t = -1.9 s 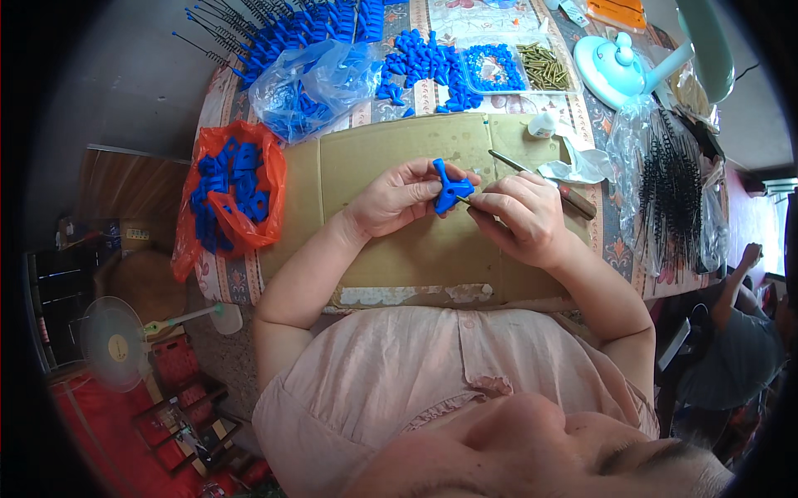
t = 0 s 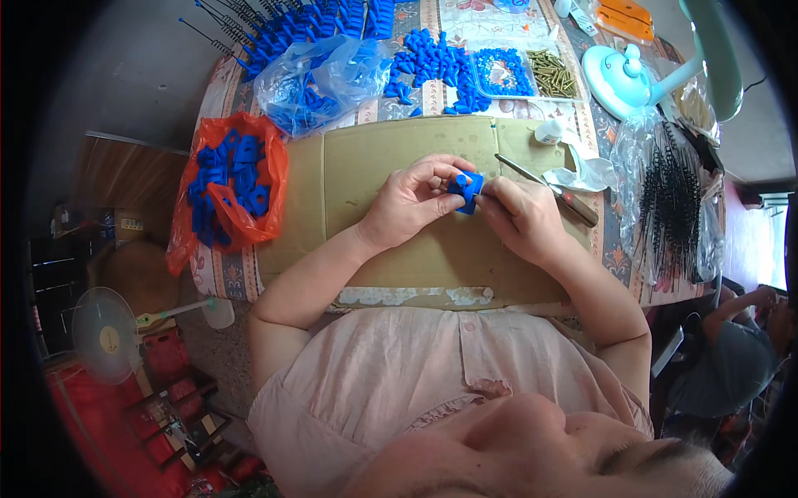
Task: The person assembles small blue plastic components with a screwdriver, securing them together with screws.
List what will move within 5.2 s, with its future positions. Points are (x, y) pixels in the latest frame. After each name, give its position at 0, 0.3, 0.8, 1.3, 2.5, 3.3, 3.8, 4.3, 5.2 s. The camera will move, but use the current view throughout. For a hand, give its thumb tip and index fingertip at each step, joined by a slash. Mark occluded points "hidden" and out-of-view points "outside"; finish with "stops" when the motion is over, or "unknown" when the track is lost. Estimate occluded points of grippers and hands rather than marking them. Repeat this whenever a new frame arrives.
blue plastic bracket assembly: (465, 190) (467, 191) (465, 188) (463, 187) (465, 193) (447, 182) (453, 190) (464, 190) (464, 185)
left hand: (459, 202)/(468, 185) (457, 203)/(465, 192) (457, 199)/(464, 186) (456, 197)/(461, 182) (456, 198)/(463, 189) (432, 170)/(455, 166) (440, 179)/(462, 177) (454, 192)/(469, 182) (456, 197)/(467, 178)

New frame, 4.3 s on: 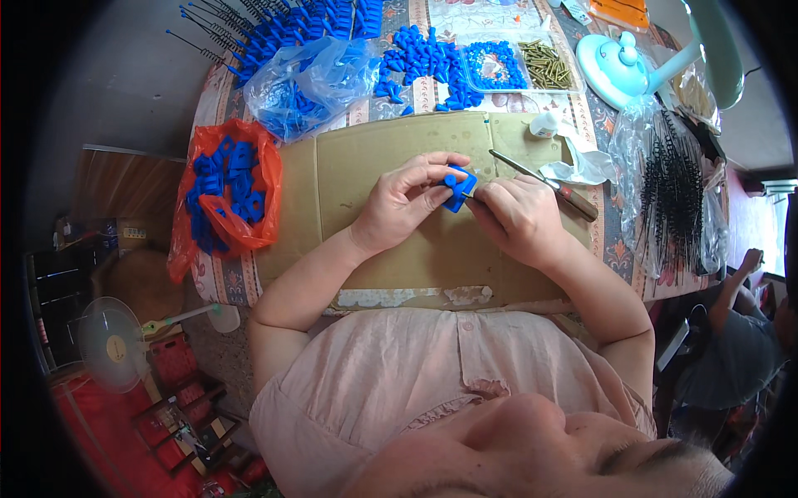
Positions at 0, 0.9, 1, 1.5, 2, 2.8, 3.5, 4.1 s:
blue plastic bracket assembly: (459, 188) (458, 183) (461, 183) (465, 189) (462, 199) (465, 214) stops
left hand: (448, 190)/(463, 180) (451, 195)/(461, 176) (453, 198)/(464, 178) (457, 206)/(468, 174) (451, 206)/(460, 152) (456, 221)/(469, 163) (494, 63)/(492, 62) (506, 70)/(500, 65)
right hand: (473, 207)/(494, 209) (471, 195)/(478, 192) (472, 200)/(479, 204) (469, 207)/(484, 200) (478, 212)/(470, 175) (481, 226)/(471, 199) (471, 229)/(469, 202) (474, 228)/(472, 203)

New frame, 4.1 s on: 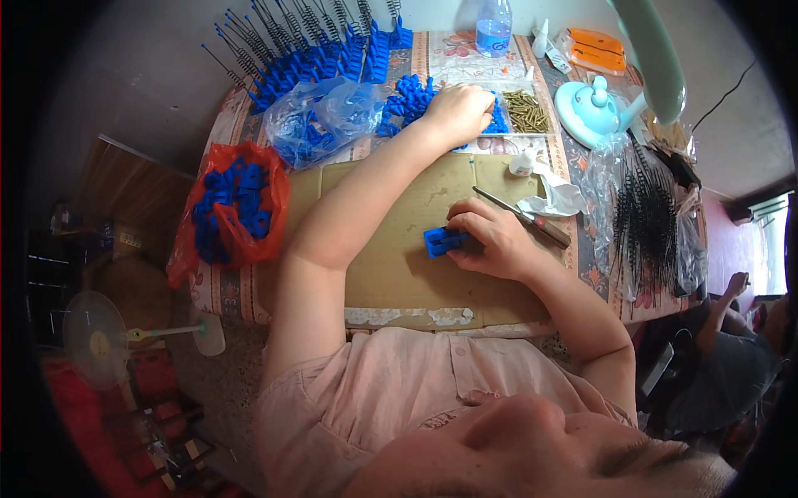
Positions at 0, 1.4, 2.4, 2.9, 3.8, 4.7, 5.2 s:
left hand: (488, 117)/(484, 112) (439, 226)/(441, 221) stops

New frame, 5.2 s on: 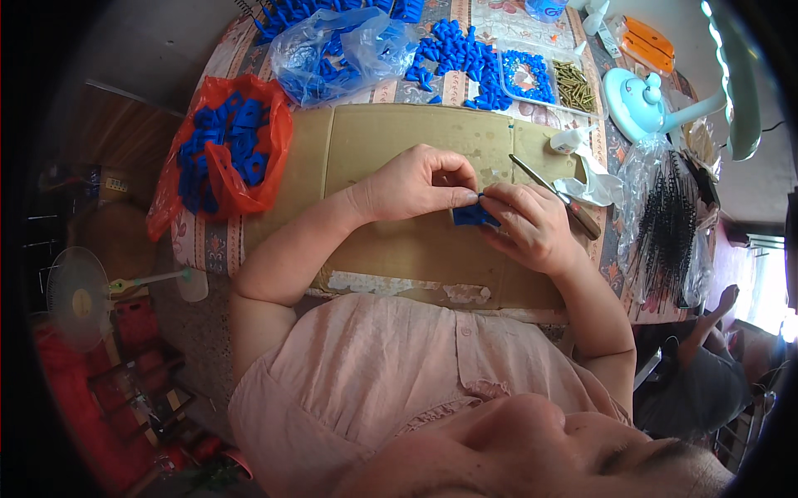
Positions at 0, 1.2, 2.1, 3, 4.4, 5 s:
left hand: (466, 200)/(472, 195) (471, 201)/(477, 191) (471, 199)/(479, 185) (465, 202)/(483, 184) (470, 210)/(488, 191) (467, 210)/(486, 191)

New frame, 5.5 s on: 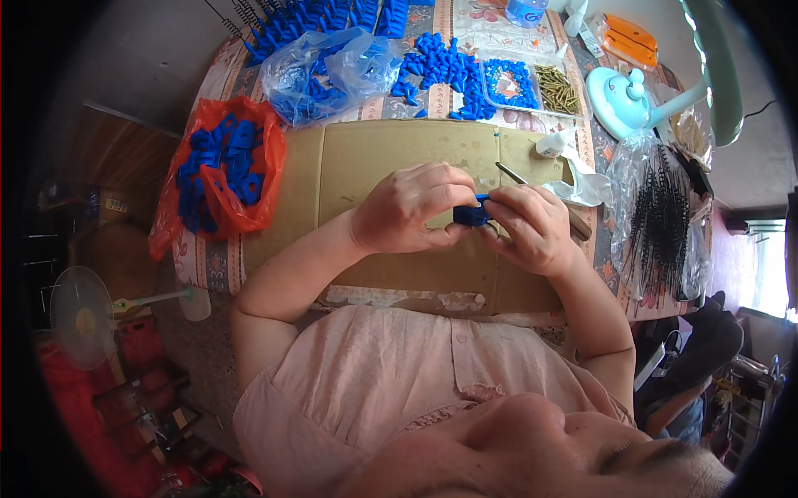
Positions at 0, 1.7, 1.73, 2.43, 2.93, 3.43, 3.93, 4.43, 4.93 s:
blue plastic bracket assembly: (473, 213) (472, 201) (471, 200) (464, 185) (451, 156) (444, 147) (436, 137) (428, 121) (428, 120)
screwdriver with dark red handle: (549, 199) (549, 199) (549, 199) (549, 199) (546, 203) (539, 187) (516, 168) (496, 174) (496, 173)
left hand: (460, 226)/(471, 200) (461, 214)/(468, 193) (461, 214)/(467, 193) (455, 199)/(454, 177) (444, 169)/(441, 146) (438, 159)/(433, 138) (431, 148)/(426, 132) (423, 135)/(413, 117) (425, 138)/(411, 118)
right hand: (489, 223)/(491, 207) (483, 238)/(481, 222) (483, 237)/(480, 220) (507, 201)/(517, 186) (556, 214)/(562, 207) (548, 199)/(557, 192) (522, 190)/(530, 167) (516, 197)/(516, 176) (516, 196)/(516, 175)

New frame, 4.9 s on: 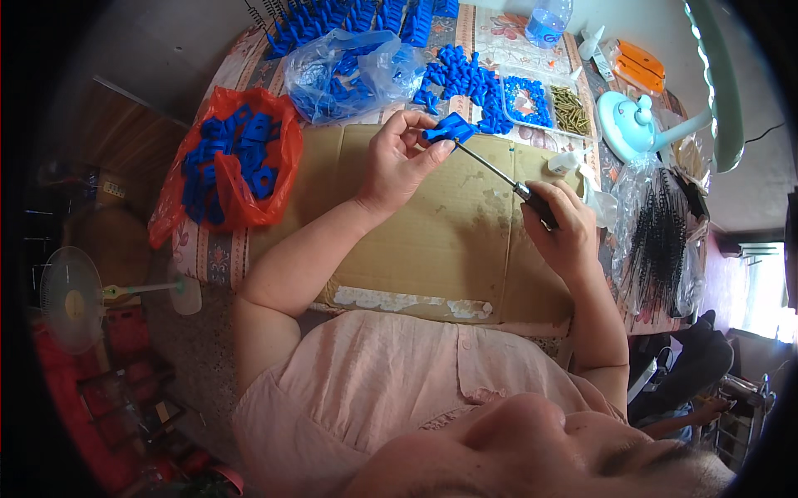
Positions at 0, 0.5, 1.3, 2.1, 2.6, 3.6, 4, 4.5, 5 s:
blue plastic bracket assembly: (451, 129) (450, 129) (451, 131) (453, 133) (452, 131) (443, 124) (441, 123) stops
right hand: (530, 209)/(532, 188) (527, 208)/(532, 189) (514, 214)/(517, 202) (516, 213)/(517, 201) (517, 212)/(516, 201) (517, 214)/(522, 192) (519, 211)/(521, 198) (523, 206)/(524, 194) (521, 209)/(524, 191)

